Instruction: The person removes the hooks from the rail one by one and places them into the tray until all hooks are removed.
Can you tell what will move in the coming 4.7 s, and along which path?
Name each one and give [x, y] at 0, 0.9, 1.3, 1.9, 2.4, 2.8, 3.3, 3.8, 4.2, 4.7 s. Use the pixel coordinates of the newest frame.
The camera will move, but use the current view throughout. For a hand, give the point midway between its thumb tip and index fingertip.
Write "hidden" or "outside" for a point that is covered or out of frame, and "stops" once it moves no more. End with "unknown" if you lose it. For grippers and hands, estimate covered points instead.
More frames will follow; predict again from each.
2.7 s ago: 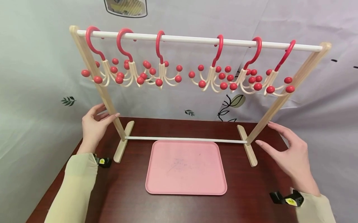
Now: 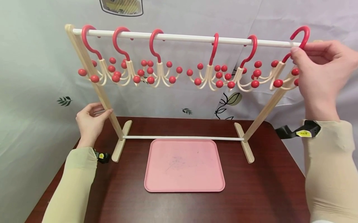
red and cream multi-prong hook: [279, 68] [278, 100] [257, 117] [220, 139] [198, 146] [181, 145] [166, 147] stops
right hand: [301, 42] [298, 83] [267, 108] [225, 132] [202, 139] [184, 139] [167, 142] [164, 142] [171, 135] [196, 129]

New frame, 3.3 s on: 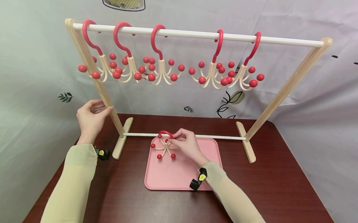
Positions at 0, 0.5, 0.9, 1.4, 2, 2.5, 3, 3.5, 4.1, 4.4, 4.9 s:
red and cream multi-prong hook: [242, 70] [242, 70] [242, 70] [242, 70] [242, 70] [242, 70] [242, 70] [242, 70] [242, 69] [243, 70] [252, 64]
right hand: [168, 141] [165, 140] [172, 134] [198, 128] [246, 117] [274, 95] [261, 59] [256, 44] [260, 41] [262, 41] [277, 35]

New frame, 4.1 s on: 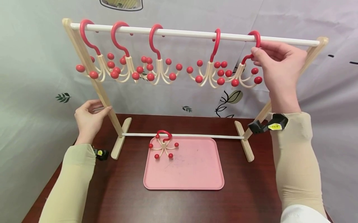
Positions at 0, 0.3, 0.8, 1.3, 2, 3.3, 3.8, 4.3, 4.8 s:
red and cream multi-prong hook: [240, 69] [241, 69] [250, 63] [258, 69] [247, 92] [218, 124] [205, 138] [197, 145] [189, 146]
right hand: [257, 41] [259, 40] [274, 35] [286, 41] [268, 73] [227, 118] [211, 132] [200, 141] [193, 142]

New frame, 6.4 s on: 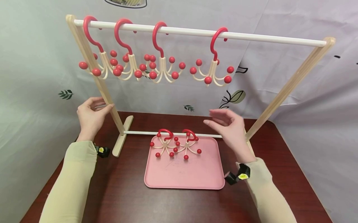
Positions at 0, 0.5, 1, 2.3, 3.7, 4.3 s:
red and cream multi-prong hook: [213, 66] [213, 66] [213, 66] [216, 66] [227, 60] [232, 81]
right hand: [207, 116] [229, 85] [223, 59] [219, 46] [244, 36] [248, 63]

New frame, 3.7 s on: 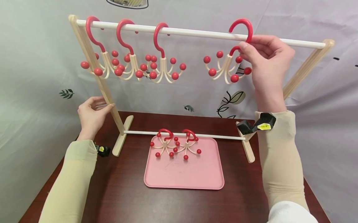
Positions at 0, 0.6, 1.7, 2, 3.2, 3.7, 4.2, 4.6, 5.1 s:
red and cream multi-prong hook: [228, 61] [232, 82] [219, 132] [217, 141] [208, 148] stops
right hand: [244, 38] [248, 63] [227, 126] [223, 135] [214, 142] [215, 138] [218, 119] [208, 107] [194, 78]

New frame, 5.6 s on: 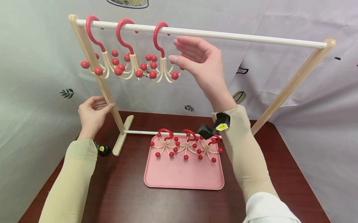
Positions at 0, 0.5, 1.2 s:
right hand: [171, 48] [155, 46] [161, 42]

